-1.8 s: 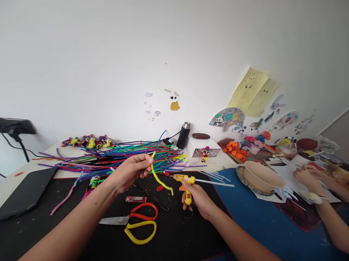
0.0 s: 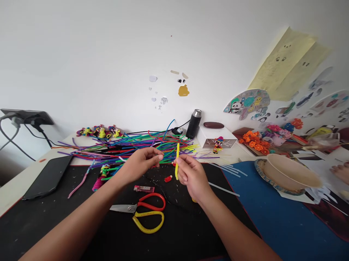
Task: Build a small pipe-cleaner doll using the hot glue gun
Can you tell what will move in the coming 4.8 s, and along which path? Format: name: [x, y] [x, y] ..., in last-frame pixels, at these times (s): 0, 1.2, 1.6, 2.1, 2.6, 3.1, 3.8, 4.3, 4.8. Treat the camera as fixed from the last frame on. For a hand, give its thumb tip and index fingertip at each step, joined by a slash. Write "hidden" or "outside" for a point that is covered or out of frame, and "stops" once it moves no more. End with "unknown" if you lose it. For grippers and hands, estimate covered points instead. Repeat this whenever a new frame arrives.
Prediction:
yellow pipe cleaner: [177, 173] [186, 208] [180, 206] [177, 206] [183, 202] [181, 199] [189, 197] [183, 200] [191, 200]
small red pipe-cleaner piece with white bead: [168, 178] hidden hidden [166, 158] [158, 148] [156, 148] [170, 162] [168, 159] [162, 152]
left hand: [166, 158]/[163, 160] [173, 168]/[166, 165] [172, 163]/[169, 161] [169, 160]/[168, 157] [160, 148]/[160, 148] [158, 147]/[158, 150] [173, 162]/[171, 163] [171, 159]/[169, 159] [165, 151]/[161, 156]
right hand: [176, 158]/[176, 164] [179, 175]/[179, 183] [175, 175]/[174, 183] [173, 178]/[174, 187] [174, 168]/[175, 176] [170, 165]/[171, 173] [168, 171]/[170, 172] [169, 167]/[171, 173] [186, 163]/[182, 170]

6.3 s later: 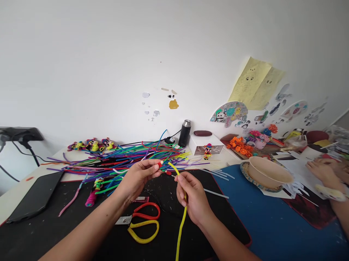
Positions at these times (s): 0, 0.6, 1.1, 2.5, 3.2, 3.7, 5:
yellow pipe cleaner: [185, 210] [180, 209] [181, 208] [180, 213] [179, 211] [179, 215] [184, 214]
small red pipe-cleaner piece with white bead: [160, 165] [164, 166] [165, 167] [165, 168] [164, 169] [164, 170] [164, 176]
left hand: [163, 166]/[161, 162] [166, 168]/[166, 166] [168, 169]/[167, 168] [168, 168]/[167, 170] [167, 167]/[165, 170] [166, 168]/[164, 170] [167, 173]/[166, 176]
right hand: [179, 174]/[175, 182] [172, 178]/[171, 186] [172, 178]/[171, 185] [171, 180]/[170, 188] [170, 181]/[169, 187] [167, 176]/[165, 181] [168, 176]/[168, 185]

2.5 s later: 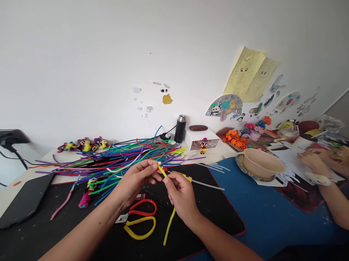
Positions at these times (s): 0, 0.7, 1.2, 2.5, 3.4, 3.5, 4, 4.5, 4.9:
yellow pipe cleaner: [174, 209] [174, 207] [174, 210] [179, 209] [183, 209] [183, 209] [181, 210] [181, 216] [183, 215]
small red pipe-cleaner piece with white bead: [159, 165] [157, 166] [158, 167] [158, 173] [162, 180] [162, 180] [161, 178] [161, 179] [161, 181]
left hand: [161, 165]/[161, 167] [160, 164]/[159, 167] [160, 165]/[158, 167] [161, 170]/[160, 173] [165, 179]/[163, 179] [165, 178]/[163, 178] [164, 175]/[163, 175] [164, 177]/[163, 176] [165, 180]/[164, 178]
right hand: [165, 177]/[165, 185] [164, 177]/[164, 184] [160, 173]/[160, 178] [162, 173]/[163, 182] [165, 178]/[167, 181] [165, 178]/[167, 181] [165, 178]/[165, 184] [162, 181]/[163, 188] [163, 182]/[164, 187]

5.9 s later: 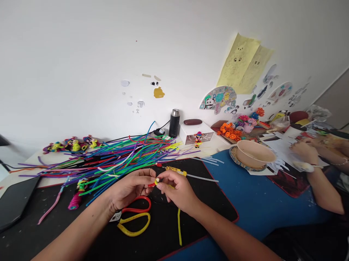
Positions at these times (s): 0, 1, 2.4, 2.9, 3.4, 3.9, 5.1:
yellow pipe cleaner: [179, 210] [179, 208] [173, 211] [172, 211] [174, 211] stops
small red pipe-cleaner piece with white bead: [154, 183] [159, 178] [158, 173] [158, 173] [158, 174] [158, 176] [155, 179]
left hand: [157, 181]/[154, 179] [161, 176]/[159, 178] [161, 174]/[158, 172] [159, 173]/[157, 171] [159, 175]/[157, 174] stops
right hand: [157, 184]/[157, 180] [159, 180]/[161, 181] [155, 176]/[156, 182] [155, 176]/[155, 184] [157, 176]/[157, 184] [157, 178]/[159, 185] [158, 179]/[161, 186]

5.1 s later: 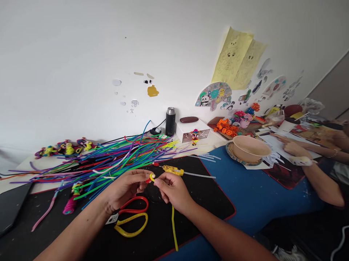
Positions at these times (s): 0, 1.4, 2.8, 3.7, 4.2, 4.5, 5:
left hand: [153, 176]/[153, 175] [153, 179]/[153, 175] [160, 183]/[158, 178] stops

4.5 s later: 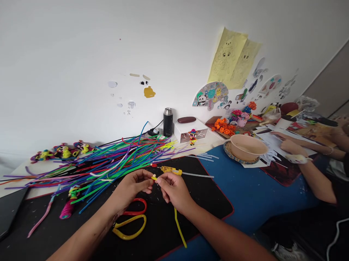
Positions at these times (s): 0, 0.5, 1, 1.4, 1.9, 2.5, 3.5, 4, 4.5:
yellow pipe cleaner: [176, 210] [176, 210] [176, 211] [175, 210] [158, 192] [155, 187] stops
small red pipe-cleaner piece with white bead: [154, 178] [155, 181] [155, 180] [154, 177] [139, 165] [134, 160] [140, 160] stops
left hand: [157, 182]/[154, 178] [158, 182]/[155, 178] [160, 181]/[156, 181] [157, 178]/[155, 179] [141, 164]/[140, 165] [138, 162]/[135, 163] [142, 161]/[138, 162] stops
right hand: [156, 177]/[158, 184] [157, 177]/[159, 184] [157, 178]/[159, 185] [155, 177]/[157, 183] [144, 160]/[145, 169] [138, 161]/[140, 166] [141, 159]/[142, 163] stops

